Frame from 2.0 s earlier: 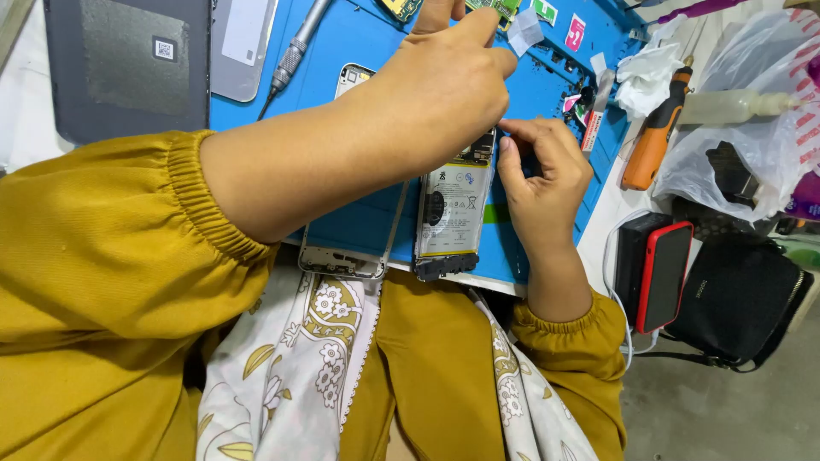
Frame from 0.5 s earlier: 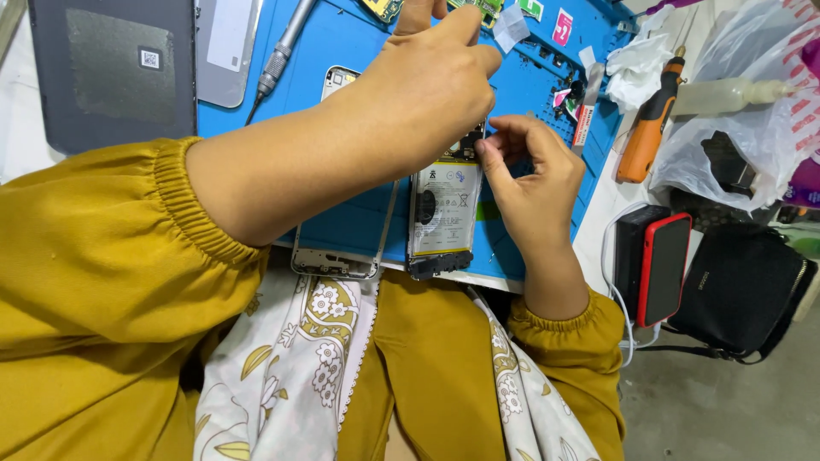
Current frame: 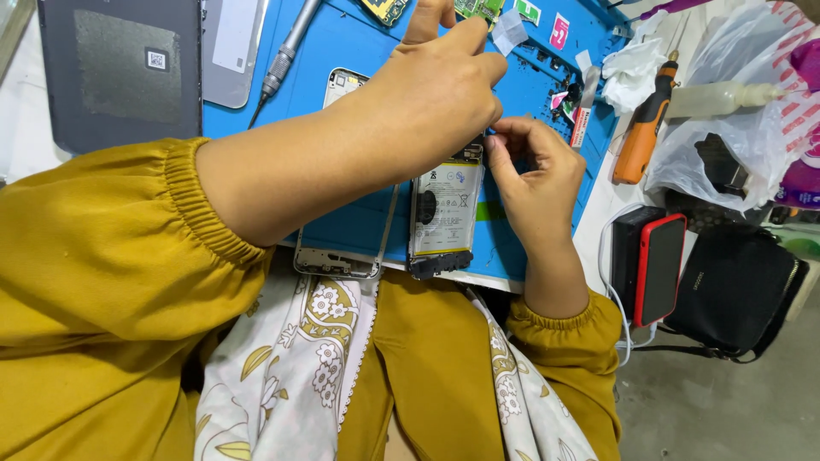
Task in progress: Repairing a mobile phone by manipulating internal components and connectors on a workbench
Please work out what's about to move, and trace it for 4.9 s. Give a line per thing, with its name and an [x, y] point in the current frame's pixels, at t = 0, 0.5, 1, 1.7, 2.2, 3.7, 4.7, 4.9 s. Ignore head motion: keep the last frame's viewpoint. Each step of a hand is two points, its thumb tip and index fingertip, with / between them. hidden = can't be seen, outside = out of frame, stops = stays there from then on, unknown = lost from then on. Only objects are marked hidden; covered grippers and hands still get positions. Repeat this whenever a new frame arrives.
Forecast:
left hand: [448, 102]/[456, 131] [445, 104]/[455, 133] [476, 109]/[469, 125] [480, 113]/[464, 130] [478, 102]/[459, 130] [456, 93]/[453, 114] [451, 91]/[443, 119] [446, 98]/[448, 127]

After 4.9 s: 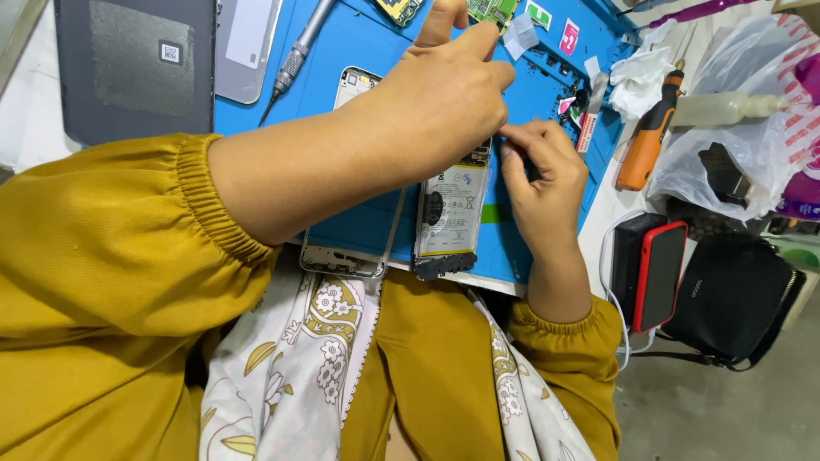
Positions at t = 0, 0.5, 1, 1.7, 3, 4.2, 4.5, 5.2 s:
left hand: [459, 101]/[459, 130] [447, 99]/[455, 126] [454, 94]/[452, 126] [450, 97]/[450, 134] [463, 100]/[459, 127] [474, 98]/[454, 107] [479, 98]/[456, 111] [452, 166]/[463, 96]
right hand: [510, 143]/[498, 126] [508, 141]/[499, 127] [510, 150]/[499, 130] [504, 143]/[497, 129] [512, 136]/[500, 128] [529, 229]/[508, 226] [516, 241]/[504, 236] [505, 129]/[509, 117]

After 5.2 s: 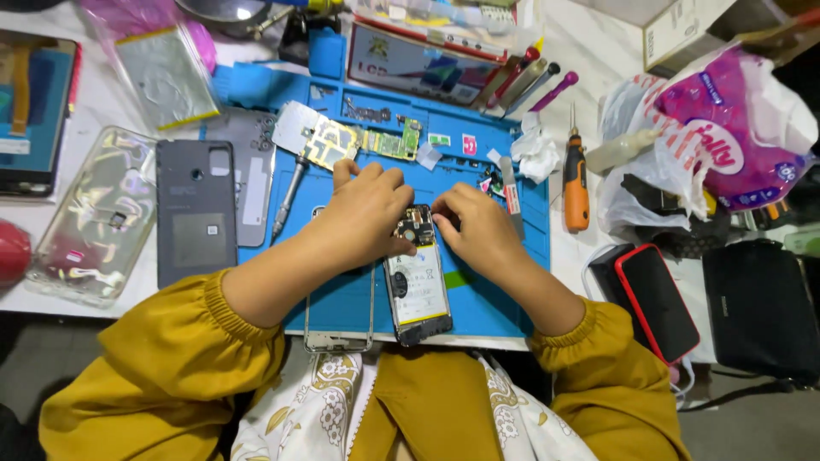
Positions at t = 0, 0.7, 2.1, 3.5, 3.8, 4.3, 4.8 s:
left hand: [408, 255]/[398, 208] [415, 259]/[406, 211] [426, 238]/[415, 234] [434, 224]/[435, 217] stops
right hand: [436, 220]/[435, 211] [444, 220]/[430, 207] [444, 220]/[442, 205] [447, 233]/[474, 214] [449, 229]/[470, 222] [451, 225]/[477, 215] [451, 228]/[478, 215]

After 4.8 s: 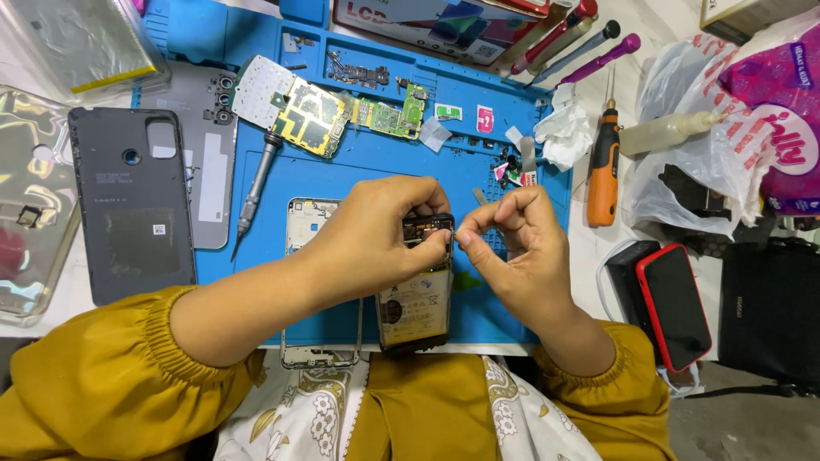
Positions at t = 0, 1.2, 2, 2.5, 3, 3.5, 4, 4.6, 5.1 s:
left hand: [446, 232]/[444, 221] [450, 245]/[447, 233] [452, 249]/[447, 237] [451, 242]/[447, 232] [451, 243]/[445, 233] [451, 238]/[445, 228] [448, 238]/[449, 232] stops
right hand: [462, 234]/[497, 221] [462, 245]/[497, 230] [455, 250]/[496, 243] [456, 242]/[492, 232] [454, 244]/[493, 235] [459, 243]/[495, 224] [455, 243]/[490, 226] [455, 243]/[488, 233] [455, 242]/[485, 234]

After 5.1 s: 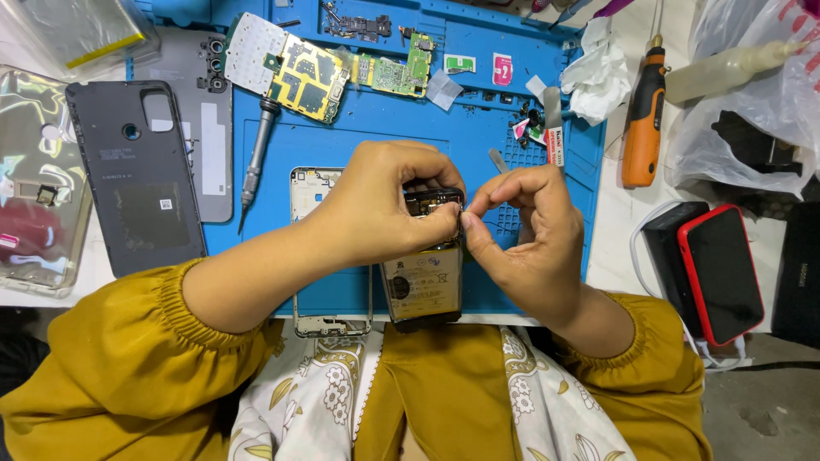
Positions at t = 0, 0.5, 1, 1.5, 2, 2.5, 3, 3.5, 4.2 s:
left hand: [457, 210]/[456, 203] [456, 206]/[451, 200] [455, 215]/[451, 206] [456, 212]/[447, 206] [449, 199]/[452, 198] [445, 197]/[447, 195] [449, 196]/[449, 195] [455, 199]/[452, 197] [454, 204]/[451, 198]
right hand: [466, 211]/[498, 201] [460, 212]/[494, 199] [461, 213]/[495, 198] [458, 214]/[491, 203] [465, 208]/[497, 204] [460, 202]/[497, 216] [461, 204]/[497, 216] [464, 202]/[500, 213] [462, 208]/[499, 176]

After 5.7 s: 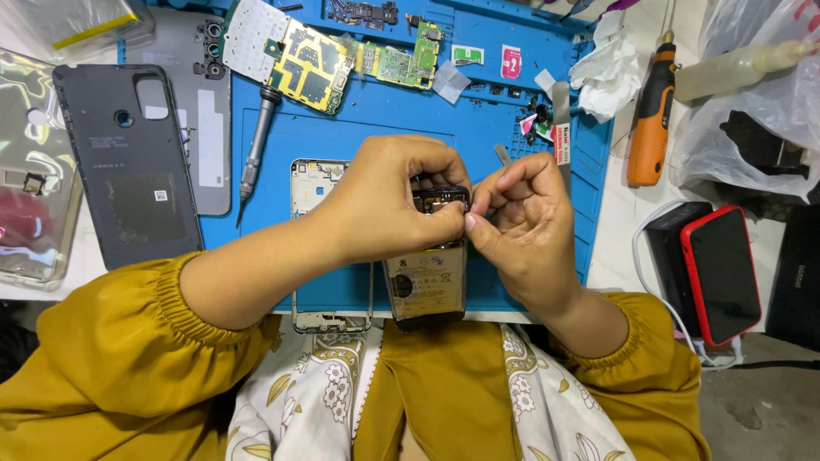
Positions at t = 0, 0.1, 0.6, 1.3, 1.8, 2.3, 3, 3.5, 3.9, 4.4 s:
opened phone with exposed battery: [427, 259] [426, 259] [421, 259] [422, 255] [419, 253] [417, 247] [417, 244] [423, 242] stops
left hand: [463, 211]/[459, 202] [463, 209]/[458, 202] [458, 207]/[449, 204] [454, 195]/[455, 194] [423, 173]/[432, 168] [408, 163]/[406, 161] [418, 162]/[422, 155] [410, 160]/[420, 171] stops
right hand: [467, 215]/[506, 186] [466, 217]/[504, 188] [447, 230]/[488, 207] [470, 198]/[500, 180] [452, 205]/[466, 181] [524, 166]/[553, 146] [467, 178]/[464, 170] [460, 176]/[453, 166] stops

